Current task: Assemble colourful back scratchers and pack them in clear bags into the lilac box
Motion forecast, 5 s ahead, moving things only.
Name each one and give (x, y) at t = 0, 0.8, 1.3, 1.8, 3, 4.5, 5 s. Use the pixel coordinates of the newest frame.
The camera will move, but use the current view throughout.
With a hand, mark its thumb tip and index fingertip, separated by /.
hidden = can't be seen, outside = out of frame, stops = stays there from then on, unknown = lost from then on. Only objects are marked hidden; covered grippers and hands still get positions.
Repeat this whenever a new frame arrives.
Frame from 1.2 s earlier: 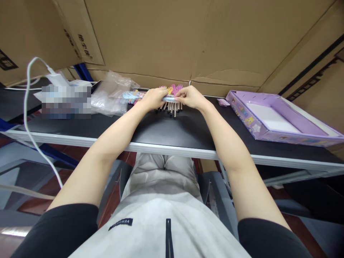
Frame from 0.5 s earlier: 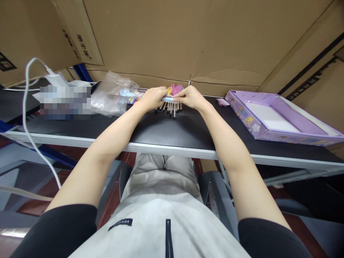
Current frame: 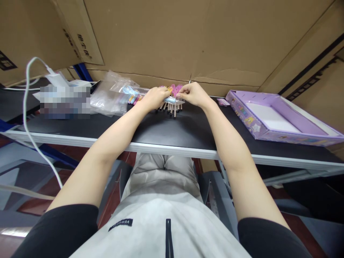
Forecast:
blue back scratcher in clear bag: (166, 99) (167, 95) (189, 86) (196, 104) (202, 98) (192, 104) (192, 104)
left hand: (163, 99)/(169, 98) (165, 96)/(171, 91) (165, 96)/(172, 87) (165, 99)/(172, 90) (178, 116)/(179, 108) (178, 109)/(179, 106) (178, 109)/(178, 107)
right hand: (171, 96)/(176, 98) (167, 99)/(175, 99) (197, 91)/(201, 91) (196, 107)/(203, 104) (209, 100)/(215, 98) (219, 104)/(227, 103) unknown

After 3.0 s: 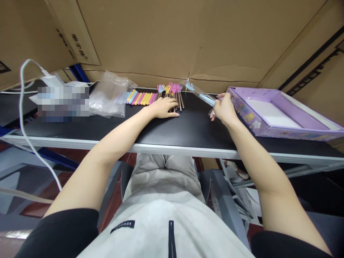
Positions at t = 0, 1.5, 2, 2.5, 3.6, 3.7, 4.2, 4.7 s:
blue back scratcher in clear bag: (201, 95) (191, 102) stops
small lilac label card: hidden (221, 98) (221, 98) (220, 97) (219, 97) (219, 97) (216, 91) (214, 88)
left hand: (178, 115)/(178, 106) (177, 108)/(178, 105) stops
right hand: (208, 97)/(215, 95) (218, 101)/(227, 100) unknown

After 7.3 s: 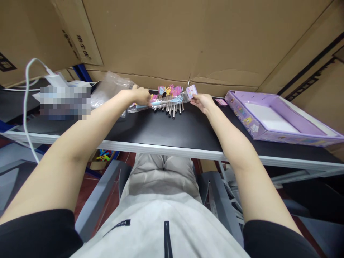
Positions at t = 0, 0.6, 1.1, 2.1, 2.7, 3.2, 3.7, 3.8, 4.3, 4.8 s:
small lilac label card: (191, 91) (194, 91) (195, 90) (193, 92) (192, 92) (191, 95) (192, 95) (192, 95) (192, 96) (190, 98)
left hand: (151, 106)/(147, 104) (185, 104)/(185, 100) (185, 104)/(192, 94) (185, 104)/(185, 91) (186, 104)/(184, 92) (186, 105)/(186, 92) stops

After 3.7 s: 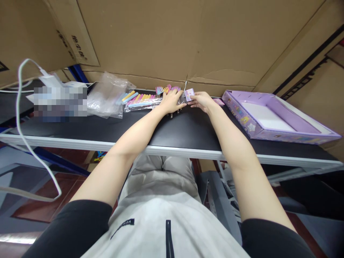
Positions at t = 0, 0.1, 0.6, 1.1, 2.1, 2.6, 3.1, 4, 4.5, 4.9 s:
blue back scratcher in clear bag: (154, 103) (154, 103) (154, 103) (154, 103) (155, 102) (154, 103) (157, 101) (160, 96) (153, 81) (152, 81)
small lilac label card: (189, 95) (189, 95) (189, 96) (187, 98) (186, 97) (184, 97) (184, 97) (184, 88) (134, 50) (131, 59)
left hand: (184, 105)/(184, 92) (184, 105)/(184, 92) (184, 105)/(184, 92) (185, 105)/(185, 93) (185, 104)/(185, 92) (186, 105)/(184, 91) (169, 97)/(168, 91) (154, 101)/(155, 97) (155, 80)/(150, 80) (153, 71)/(148, 78)
right hand: (188, 96)/(188, 94) (189, 94)/(188, 94) (190, 98)/(190, 97) (187, 100)/(190, 98) (188, 89)/(189, 94) (184, 98)/(187, 97) (185, 98)/(188, 97) (184, 89)/(189, 91) (168, 100)/(174, 99) (166, 104)/(172, 105)

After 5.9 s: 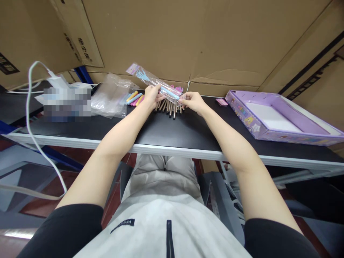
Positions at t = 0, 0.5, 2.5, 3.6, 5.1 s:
blue back scratcher in clear bag: (156, 85) (156, 85) (286, 111) (278, 116) (279, 118)
left hand: (161, 83)/(157, 85) (165, 84)/(159, 85) (178, 102)/(173, 106) (178, 104)/(176, 109) (142, 96)/(134, 94)
right hand: (176, 102)/(179, 101) (174, 97)/(176, 86) (289, 107)/(296, 109) (276, 95)/(280, 105) (178, 108)/(171, 110)

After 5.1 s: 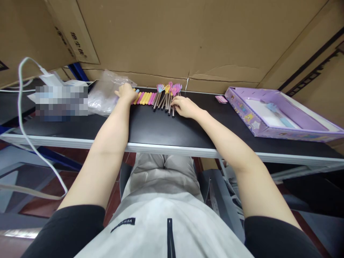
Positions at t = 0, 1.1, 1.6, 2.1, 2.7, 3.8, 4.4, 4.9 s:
blue scratcher claw on metal shaft: (158, 97) (158, 97) (160, 91) (157, 87) (154, 83) (164, 83) (188, 95) (191, 93)
blue handle grip: (137, 93) (162, 96) (162, 98) (160, 93) (157, 88) (162, 92) (165, 91) (159, 93)
left hand: (140, 93)/(132, 92) (160, 102)/(160, 99) (161, 101)/(159, 98) unknown
right hand: (177, 106)/(169, 107) (176, 106)/(169, 107) (176, 106)/(169, 107) (176, 106)/(169, 105) (177, 104)/(174, 102) (176, 103)/(172, 93) (181, 96)/(178, 96) (185, 94)/(182, 94)

